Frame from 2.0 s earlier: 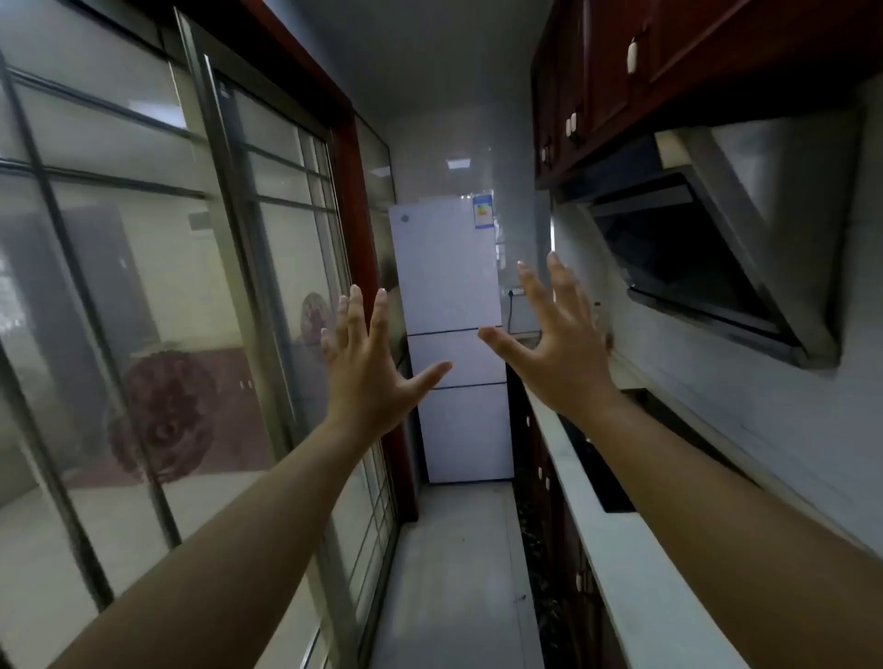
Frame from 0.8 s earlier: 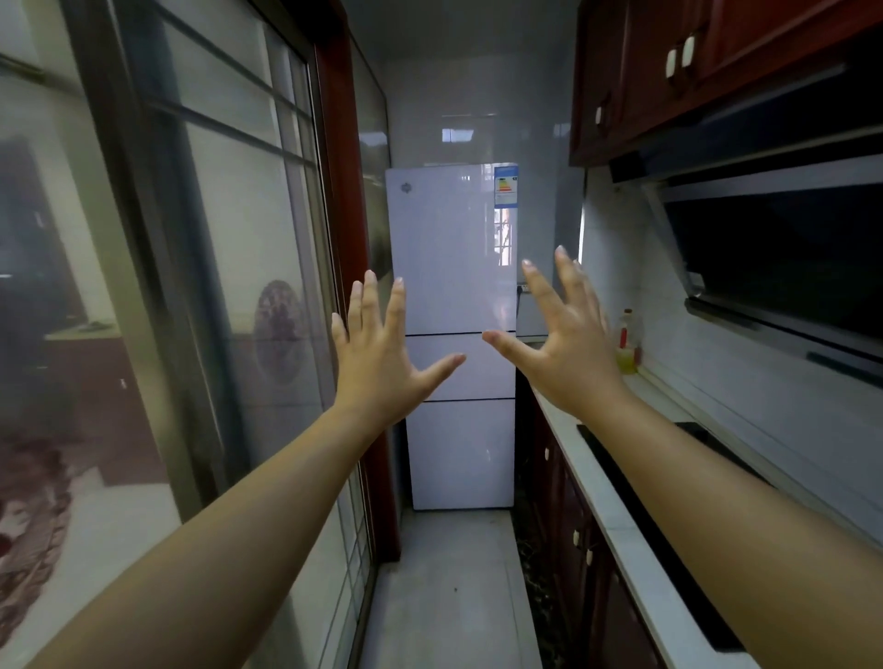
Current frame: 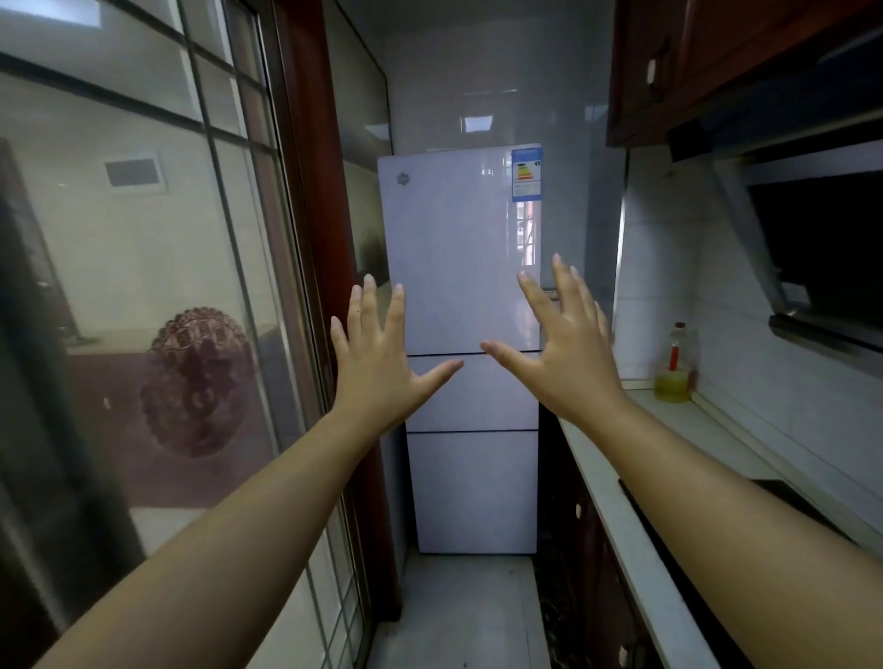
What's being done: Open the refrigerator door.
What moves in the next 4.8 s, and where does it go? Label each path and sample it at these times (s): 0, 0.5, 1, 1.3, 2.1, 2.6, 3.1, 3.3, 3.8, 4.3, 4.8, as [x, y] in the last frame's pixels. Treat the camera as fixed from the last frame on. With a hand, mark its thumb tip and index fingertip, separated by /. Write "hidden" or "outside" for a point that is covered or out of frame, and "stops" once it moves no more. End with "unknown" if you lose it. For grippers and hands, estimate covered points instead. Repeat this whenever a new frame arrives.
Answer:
left hand: [460, 355]/[396, 280] [419, 306]/[379, 256] [428, 303]/[397, 265] [444, 278]/[416, 245] [441, 274]/[416, 249] [408, 257]/[389, 261] [386, 258]/[388, 268] [387, 259]/[387, 270] [396, 277]/[394, 275] [401, 280]/[404, 283] [433, 284]/[435, 280]
right hand: [486, 337]/[522, 266] [424, 284]/[450, 238] [437, 283]/[456, 248] [453, 263]/[470, 233] [449, 269]/[463, 241] [417, 282]/[426, 249] [411, 294]/[418, 260] [414, 297]/[423, 262] [419, 302]/[429, 268] [418, 308]/[437, 273] [461, 310]/[460, 271]

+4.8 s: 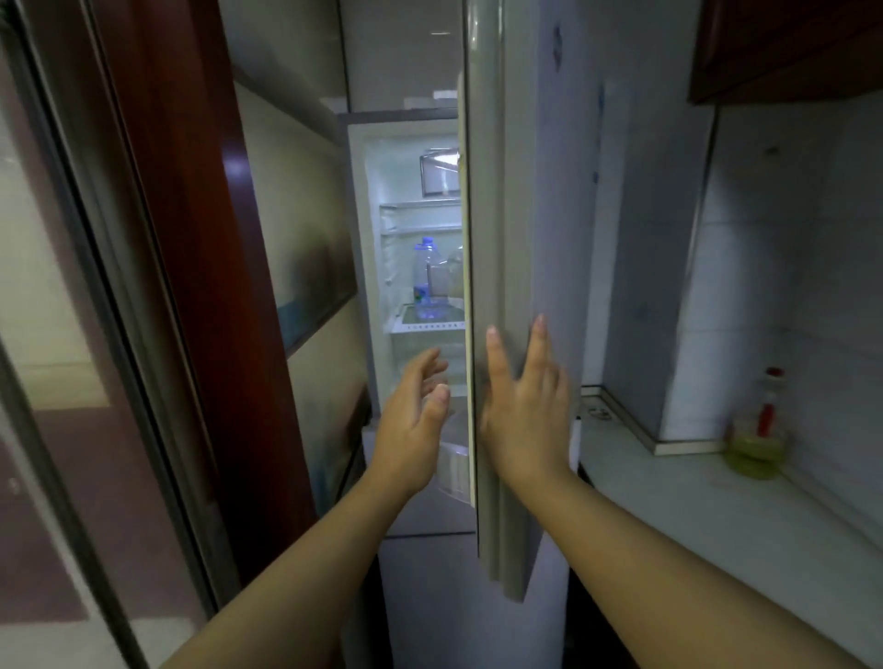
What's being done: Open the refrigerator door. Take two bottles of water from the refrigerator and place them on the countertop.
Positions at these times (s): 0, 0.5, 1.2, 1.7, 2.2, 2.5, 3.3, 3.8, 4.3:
white upper refrigerator door: [535, 283] [612, 295] [698, 300] [731, 284] [711, 278] [709, 272] stops
left hand: [450, 382]/[444, 350] [568, 484]/[522, 386] [603, 437]/[573, 338] [626, 332]/[629, 256] [681, 316]/[683, 248] [694, 318]/[697, 248] [656, 285]/[654, 219] [656, 160]/[666, 111] [681, 144]/[707, 128]
right hand: [497, 407]/[500, 328] [585, 411]/[619, 340] [589, 342]/[616, 268] [667, 332]/[699, 264] [694, 314]/[744, 260] [715, 319]/[771, 259] [655, 279]/[694, 225] [685, 118]/[705, 101] [712, 147]/[714, 140]

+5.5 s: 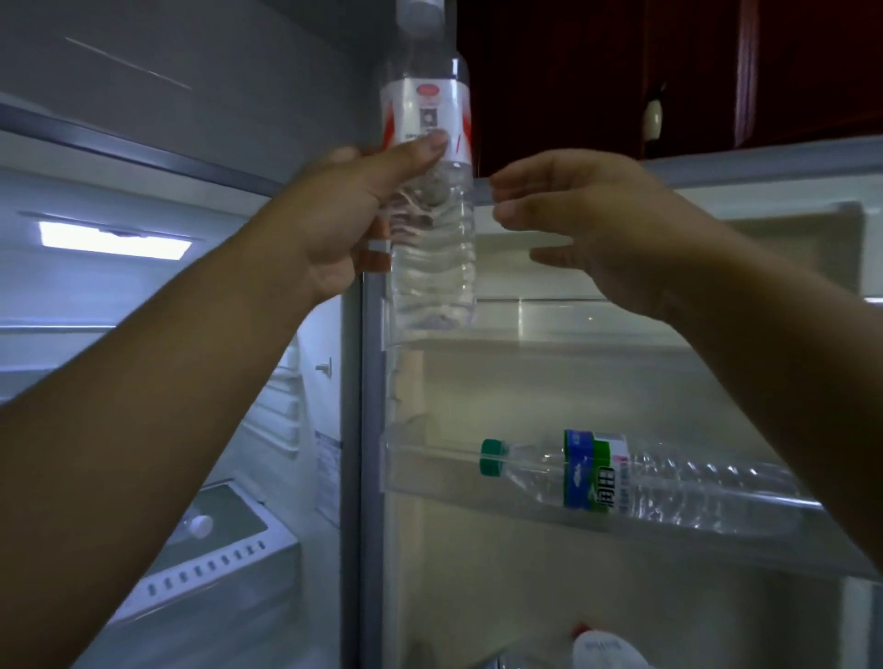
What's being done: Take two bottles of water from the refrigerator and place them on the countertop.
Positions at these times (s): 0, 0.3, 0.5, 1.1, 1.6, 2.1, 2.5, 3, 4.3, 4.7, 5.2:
white-capped water bottle with red and white label: [429, 172] [441, 236] [448, 269] [457, 369] [448, 397] [439, 409] [446, 406] [421, 386] [509, 362] [509, 363] [501, 366]
green-capped water bottle with blue and green label: [642, 480] [642, 480] [642, 480] [642, 480] [629, 483] [625, 487] [621, 475] [594, 433] [643, 349] [621, 347] [646, 317]
left hand: [454, 147]/[444, 168] [462, 228]/[454, 229] [467, 257]/[458, 255] [471, 369]/[464, 341] [472, 395]/[451, 366] [455, 404]/[444, 369] [465, 405]/[445, 369] [423, 378]/[423, 353] [517, 358]/[496, 326] [517, 361]/[505, 329] [510, 363]/[502, 331]
right hand: [495, 213]/[490, 183] [495, 234]/[484, 210] [507, 256]/[493, 231] [570, 467]/[523, 426] [610, 504]/[575, 428] [598, 465]/[571, 429] [592, 456]/[564, 410] [612, 449]/[586, 373] [631, 435]/[666, 312] [607, 419]/[644, 292] [613, 374]/[657, 254]

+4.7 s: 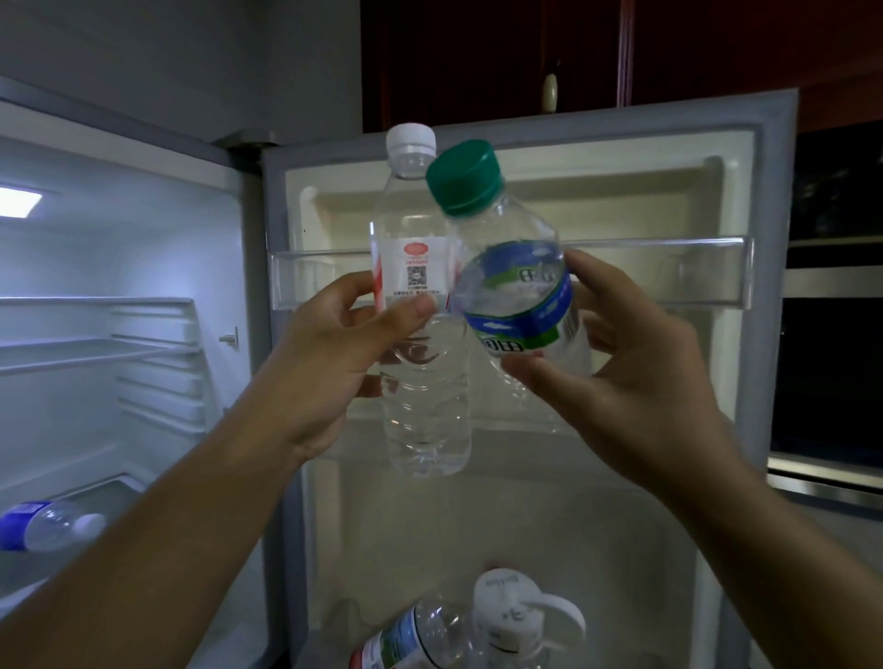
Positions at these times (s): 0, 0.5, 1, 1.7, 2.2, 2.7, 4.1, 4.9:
white-capped water bottle with red and white label: [419, 306] [418, 307] [421, 316] [461, 362] [603, 426] outside hidden hidden
green-capped water bottle with blue and green label: [517, 290] [536, 261] [551, 289] [587, 340] [821, 426] outside hidden hidden
left hand: [428, 307]/[418, 284] [422, 309]/[415, 286] [433, 316]/[417, 291] [479, 367]/[461, 332] [645, 440]/[595, 387] outside unknown
right hand: [508, 356]/[536, 242] [511, 313]/[546, 207] [555, 321]/[546, 246] [575, 370]/[575, 309] [845, 480]/[776, 370] outside unknown

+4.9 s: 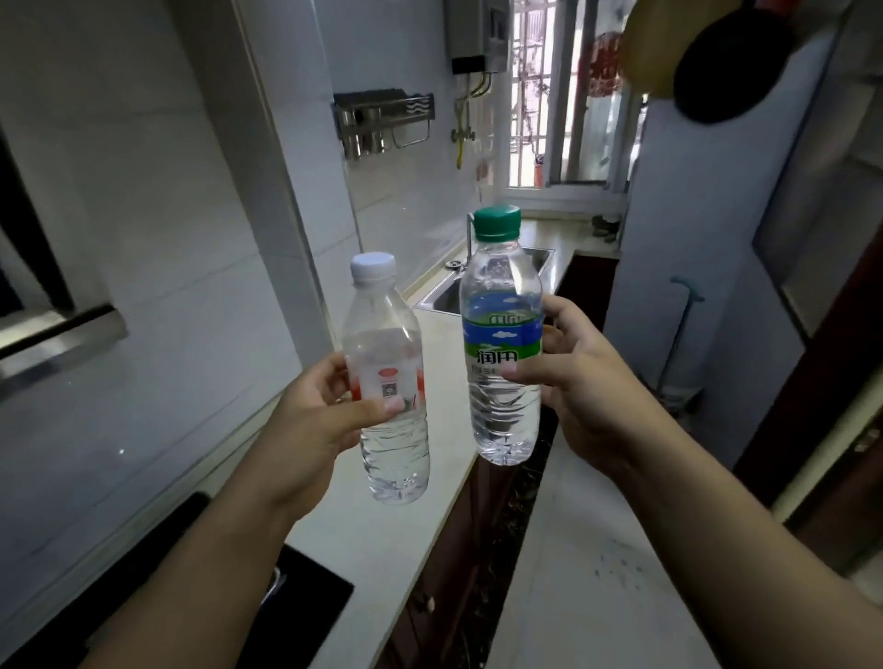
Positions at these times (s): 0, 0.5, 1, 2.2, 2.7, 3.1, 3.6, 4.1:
white-capped water bottle with red and white label: [386, 383] [455, 324] [414, 351] [297, 445] [291, 446] stops
green-capped water bottle with blue and green label: [502, 341] [540, 288] [469, 311] [338, 386] [329, 404] stops
left hand: [398, 412]/[384, 362] [481, 344]/[447, 316] [434, 363]/[408, 343] [319, 448]/[285, 452] [311, 452]/[281, 448] [310, 456]/[282, 443] [324, 429]/[272, 442] [327, 405]/[267, 428]
right hand: [497, 383]/[507, 311] [550, 312]/[523, 282] [479, 331]/[461, 301] [356, 394]/[333, 384] [346, 411]/[324, 402] [349, 412]/[324, 405] [350, 402]/[322, 388] [366, 386]/[339, 361]

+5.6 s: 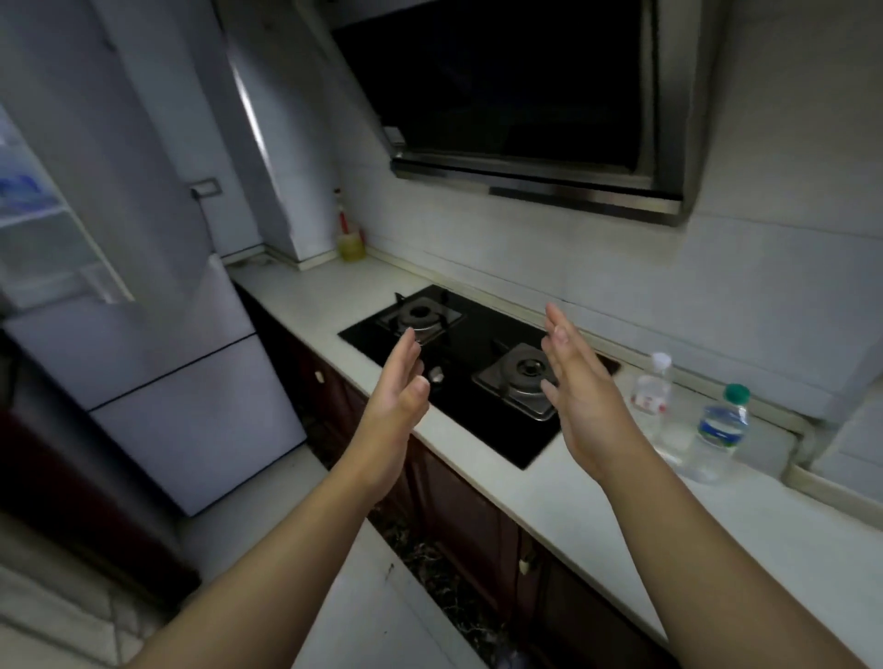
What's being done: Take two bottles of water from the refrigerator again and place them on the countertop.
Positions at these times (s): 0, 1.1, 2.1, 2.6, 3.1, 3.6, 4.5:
white upper refrigerator door: [97, 152] [97, 152] [97, 152] [13, 122] [28, 127] [52, 135] [176, 127]
left hand: [438, 379]/[416, 325] outside outside outside outside outside [83, 154]/[120, 157]
right hand: [557, 327]/[550, 296] [65, 238]/[75, 231] [34, 170]/[30, 169] outside outside outside [146, 167]/[159, 126]

